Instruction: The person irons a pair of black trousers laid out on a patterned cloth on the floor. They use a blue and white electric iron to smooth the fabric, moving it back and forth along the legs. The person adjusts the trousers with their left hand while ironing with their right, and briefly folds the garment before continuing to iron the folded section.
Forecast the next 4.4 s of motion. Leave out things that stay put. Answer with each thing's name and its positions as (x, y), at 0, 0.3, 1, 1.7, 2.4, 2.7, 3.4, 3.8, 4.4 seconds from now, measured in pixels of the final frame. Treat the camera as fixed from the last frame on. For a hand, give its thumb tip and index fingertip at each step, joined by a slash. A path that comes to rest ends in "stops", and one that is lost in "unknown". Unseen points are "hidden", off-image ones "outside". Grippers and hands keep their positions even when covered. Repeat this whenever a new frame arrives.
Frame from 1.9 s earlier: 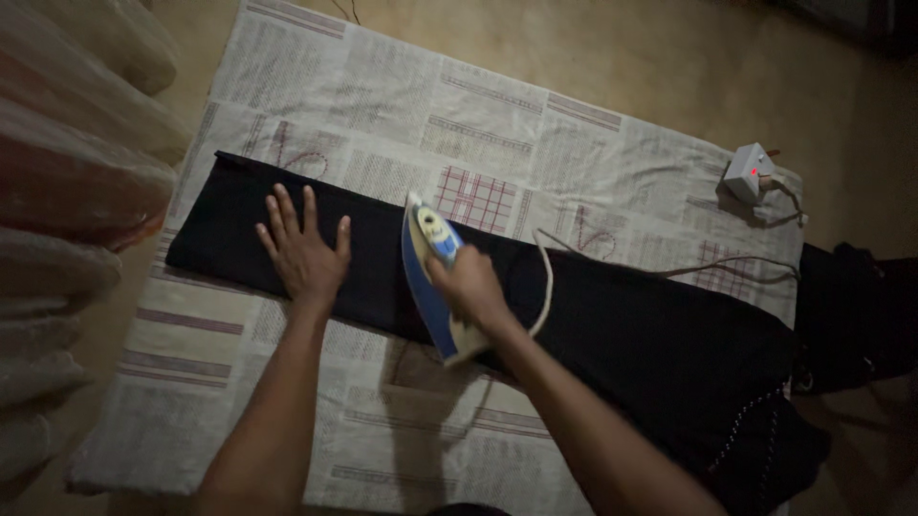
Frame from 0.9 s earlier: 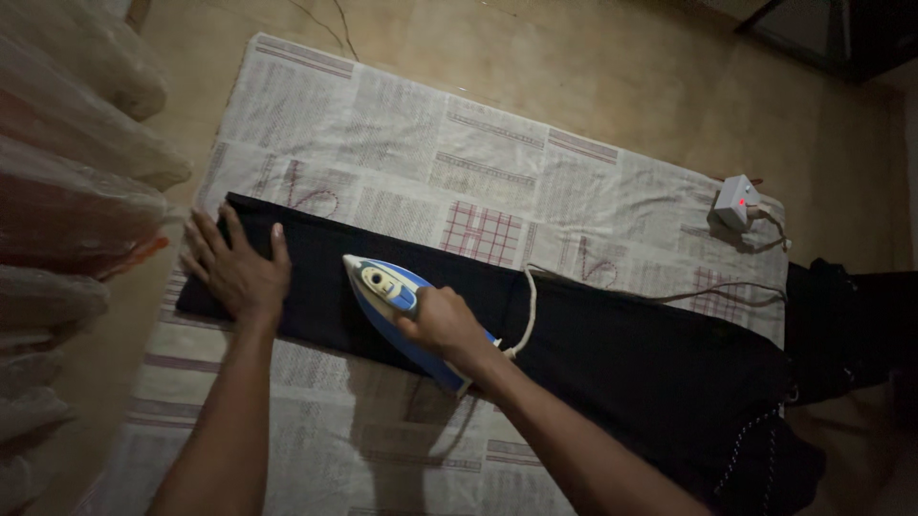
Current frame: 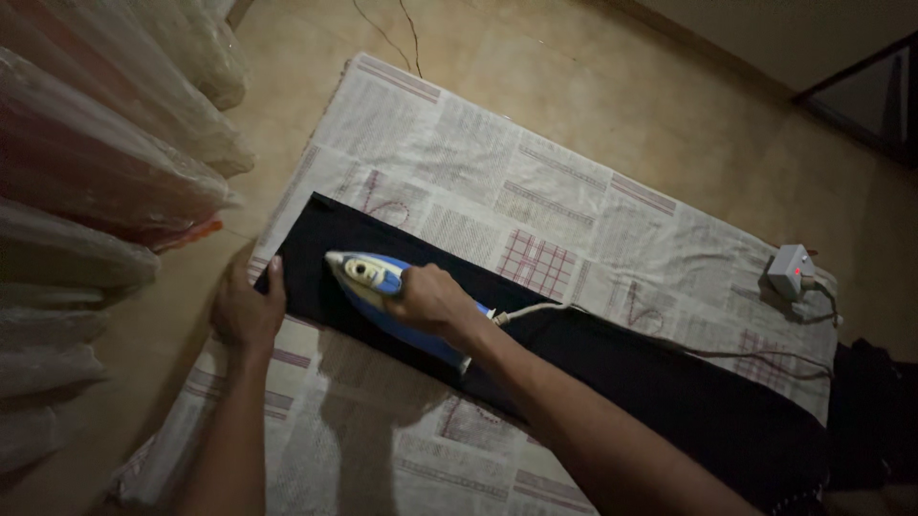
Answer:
blue and white electric iron: (397, 302) (376, 286) (334, 261) (307, 260) (306, 271) (299, 261) (291, 261) (282, 269) (278, 265)
left hand: (277, 260)/(248, 249) (279, 267)/(245, 268) (264, 265)/(248, 267) (255, 272)/(248, 285) (256, 277)/(227, 261) (247, 273)/(205, 256) (247, 291)/(224, 274) (209, 296)/(187, 274) (212, 285)/(218, 269)
right hand: (388, 299)/(407, 296) (369, 269)/(393, 273) (320, 241)/(347, 240) (292, 241)/(318, 238) (296, 257)/(320, 249) (280, 234)/(308, 235) (273, 234)/(300, 245) (265, 257)/(300, 258) (258, 245)/(293, 252)

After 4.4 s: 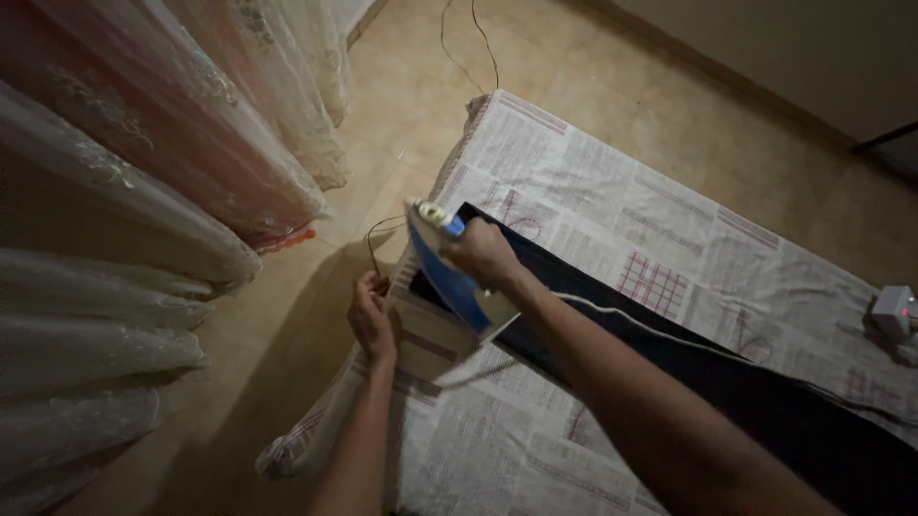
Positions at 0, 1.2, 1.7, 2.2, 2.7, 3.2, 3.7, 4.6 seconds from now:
blue and white electric iron: (453, 269) (461, 258) (452, 266) (463, 264) (453, 294) (451, 301) (456, 287) (473, 249)
left hand: (371, 288)/(373, 274) (401, 284)/(377, 282) (388, 285)/(376, 284) (376, 283)/(375, 269) (355, 281)/(358, 266) (346, 279)/(351, 265) (367, 281)/(371, 276) (403, 286)/(379, 274)
right hand: (443, 251)/(463, 259) (454, 237)/(476, 249) (444, 253)/(459, 248) (451, 243)/(469, 255) (451, 286)/(466, 279) (456, 301)/(470, 292) (450, 271)/(466, 273) (462, 221)/(477, 231)

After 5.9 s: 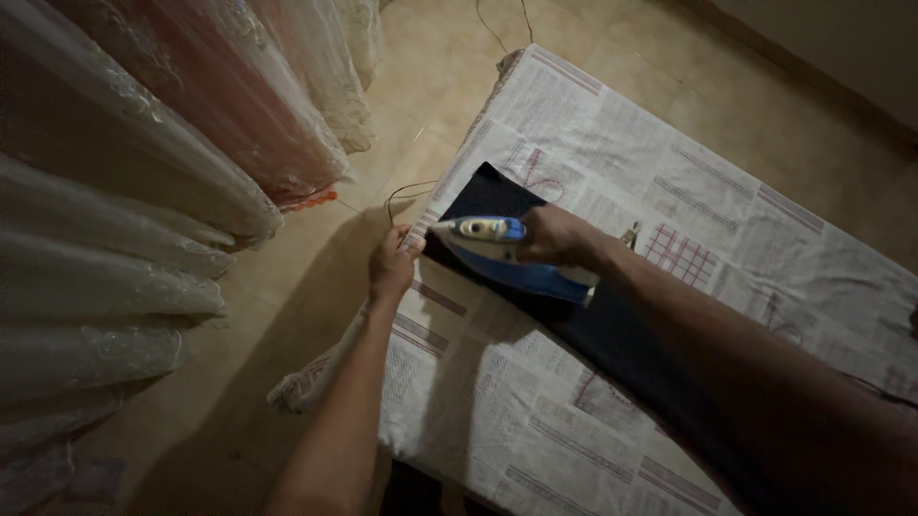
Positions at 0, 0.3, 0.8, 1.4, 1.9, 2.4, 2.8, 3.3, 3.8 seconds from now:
blue and white electric iron: (509, 255) (523, 258) (531, 269) (553, 284) (553, 292) (556, 274) (547, 288) (557, 288) (542, 304)
left hand: (422, 241)/(408, 227) (421, 242)/(408, 231) (430, 249)/(413, 224) (449, 249)/(408, 222) (432, 239)/(392, 230) (432, 236)/(409, 213) (432, 250)/(433, 232) (462, 294)/(446, 260) (438, 291)/(430, 259)
right hand: (516, 251)/(524, 252) (522, 252)/(535, 246) (527, 258)/(553, 263) (557, 275)/(561, 272) (564, 286)/(566, 273) (553, 264)/(565, 263) (555, 285)/(559, 279) (557, 283)/(565, 285) (551, 302)/(560, 288)

